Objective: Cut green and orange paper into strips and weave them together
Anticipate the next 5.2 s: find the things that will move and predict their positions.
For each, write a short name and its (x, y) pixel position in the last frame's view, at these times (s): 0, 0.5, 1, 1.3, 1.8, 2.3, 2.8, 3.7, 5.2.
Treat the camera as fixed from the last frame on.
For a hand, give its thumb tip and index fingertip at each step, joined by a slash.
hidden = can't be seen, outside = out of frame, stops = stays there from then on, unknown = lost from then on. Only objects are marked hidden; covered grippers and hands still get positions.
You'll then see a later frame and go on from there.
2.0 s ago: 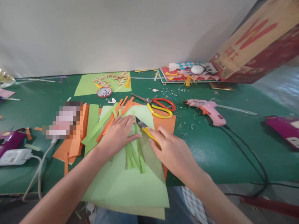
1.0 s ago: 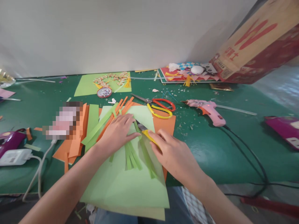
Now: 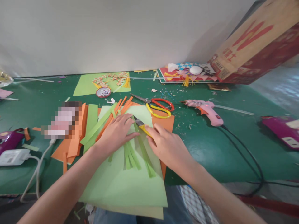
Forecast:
yellow utility knife: (153, 134) (152, 134) (152, 134) (153, 134) (153, 133) (156, 126) stops
green paper strip: (143, 149) (143, 148) (142, 148) (142, 147) (142, 147) (140, 145) (140, 145) (133, 132) (134, 145)
left hand: (138, 132)/(133, 125) (140, 133)/(135, 126) (140, 132)/(135, 130) (140, 129)/(135, 122) (139, 130)/(134, 122) (139, 130)/(134, 124) (116, 115)/(118, 118) (111, 119)/(114, 122) (123, 116)/(121, 112)
right hand: (150, 136)/(144, 127) (150, 136)/(145, 126) (150, 136)/(145, 127) (150, 135)/(145, 126) (149, 134)/(145, 126) (154, 128)/(149, 118) (151, 145)/(147, 137) (127, 153)/(126, 144) (132, 146)/(128, 140)

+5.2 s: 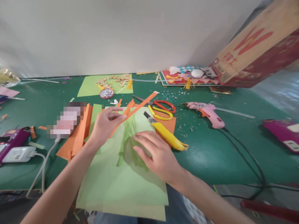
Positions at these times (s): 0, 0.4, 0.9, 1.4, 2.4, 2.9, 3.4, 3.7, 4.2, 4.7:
orange paper strip: (135, 112) (172, 127) (155, 131) (150, 131) (155, 128) (152, 131) (150, 133) (147, 132) (144, 133) (139, 128)
orange paper strip: hidden hidden hidden hidden (134, 129) (128, 127) (130, 116) (130, 116) hidden hidden
left hand: (127, 116)/(124, 112) (144, 137)/(143, 131) (146, 136)/(144, 142) (143, 141)/(143, 145) (131, 127)/(130, 131) (136, 129)/(137, 126) (140, 130)/(141, 128) (140, 132)/(151, 131) (136, 128)/(139, 130) (139, 133)/(141, 130)
right hand: (136, 145)/(131, 140) (147, 131)/(146, 138) (145, 135)/(150, 144) (144, 135)/(150, 144) (154, 126)/(156, 139) (150, 129)/(155, 142) (148, 131)/(154, 142) (144, 133)/(150, 142) (148, 133)/(143, 136) (148, 137)/(142, 138)

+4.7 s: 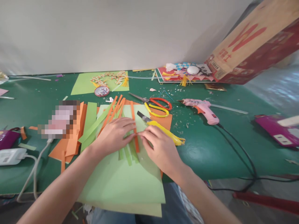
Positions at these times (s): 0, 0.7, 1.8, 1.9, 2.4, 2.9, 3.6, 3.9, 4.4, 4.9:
yellow utility knife: (161, 128) (165, 136) (175, 153) (176, 153) (173, 161) (172, 160) (169, 155) (166, 151) (163, 145) (163, 145)
orange paper strip: (135, 126) (133, 122) stops
left hand: (135, 132)/(136, 128) (137, 133)/(136, 133) (139, 137)/(136, 134) (140, 137)/(136, 134) (140, 136)/(136, 139) (140, 136)/(136, 140) (143, 142)/(136, 140) (144, 143)/(136, 139) (144, 142)/(136, 139) (143, 140)/(135, 130)
right hand: (144, 135)/(138, 136) (171, 140)/(160, 130) (179, 156)/(163, 150) (179, 156)/(163, 151) (175, 163)/(159, 154) (175, 163)/(159, 153) (172, 159)/(156, 149) (170, 155)/(155, 147) (167, 149)/(152, 140) (166, 149)/(152, 140)

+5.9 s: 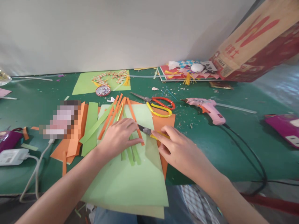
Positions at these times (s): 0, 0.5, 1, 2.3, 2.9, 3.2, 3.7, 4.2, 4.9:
yellow utility knife: (162, 138) (162, 138) (163, 142) (159, 133) (161, 140) (160, 137) (158, 134) (159, 140) (156, 132)
orange paper strip: (135, 121) (134, 121) (135, 123) (135, 124) (137, 129) (137, 129) (137, 130) (138, 136) (138, 136)
left hand: (143, 140)/(136, 131) (143, 141)/(137, 132) (143, 136)/(136, 130) (143, 139)/(138, 126) (144, 138)/(137, 124) stops
right hand: (165, 141)/(152, 132) (165, 143)/(152, 135) (166, 146)/(153, 138) (161, 139)/(150, 128) (164, 145)/(152, 134) (163, 142)/(151, 131) (160, 140)/(150, 128) (160, 144)/(149, 133) (157, 138)/(147, 127)

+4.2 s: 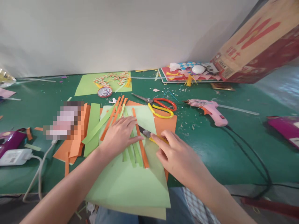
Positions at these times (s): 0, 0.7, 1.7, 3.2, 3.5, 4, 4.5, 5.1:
yellow utility knife: (161, 141) (158, 133) (156, 132) (154, 127) (154, 126) (160, 127) stops
orange paper strip: (140, 137) (140, 137) (141, 143) (140, 151) (139, 152) (138, 150) (134, 133) (135, 135)
orange paper strip: (110, 118) (110, 118) (110, 118) (110, 118) (110, 118) (110, 116) (111, 113) (121, 100)
left hand: (145, 137)/(138, 124) (144, 136)/(138, 125) (142, 137)/(136, 125) (141, 136)/(137, 126) (141, 136)/(136, 127) (115, 114)/(122, 113) (115, 118)/(114, 122) (116, 112)/(114, 118)
right hand: (162, 145)/(151, 134) (159, 139)/(149, 128) (157, 137)/(148, 126) (154, 132)/(146, 122) (156, 131)/(148, 119) (144, 151)/(138, 141) (137, 135)/(133, 126) (141, 129)/(135, 127)

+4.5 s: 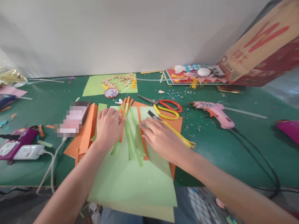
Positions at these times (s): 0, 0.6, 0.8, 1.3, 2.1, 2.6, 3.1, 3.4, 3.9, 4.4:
orange paper strip: (142, 132) (143, 133) (143, 133) (145, 130) (139, 133) (140, 137) stops
orange paper strip: (119, 113) (130, 100) (156, 110) (155, 120) (147, 132) (147, 130) (145, 121) (150, 120) stops
left hand: (123, 117)/(121, 122) (124, 112)/(123, 117) (143, 123)/(140, 128) (150, 139)/(149, 139) (147, 136)/(145, 139) (141, 128)/(142, 131) (142, 126)/(142, 127) (148, 131)/(149, 130) (145, 130)/(147, 129) (145, 131)/(147, 131)
right hand: (144, 134)/(140, 126) (149, 128)/(142, 126) (151, 124)/(148, 128) (152, 119)/(163, 131) (150, 137)/(149, 138) (148, 139)/(150, 137) (153, 131)/(151, 130) (152, 130)/(152, 129) (149, 129)/(150, 130) (150, 131)/(150, 132)

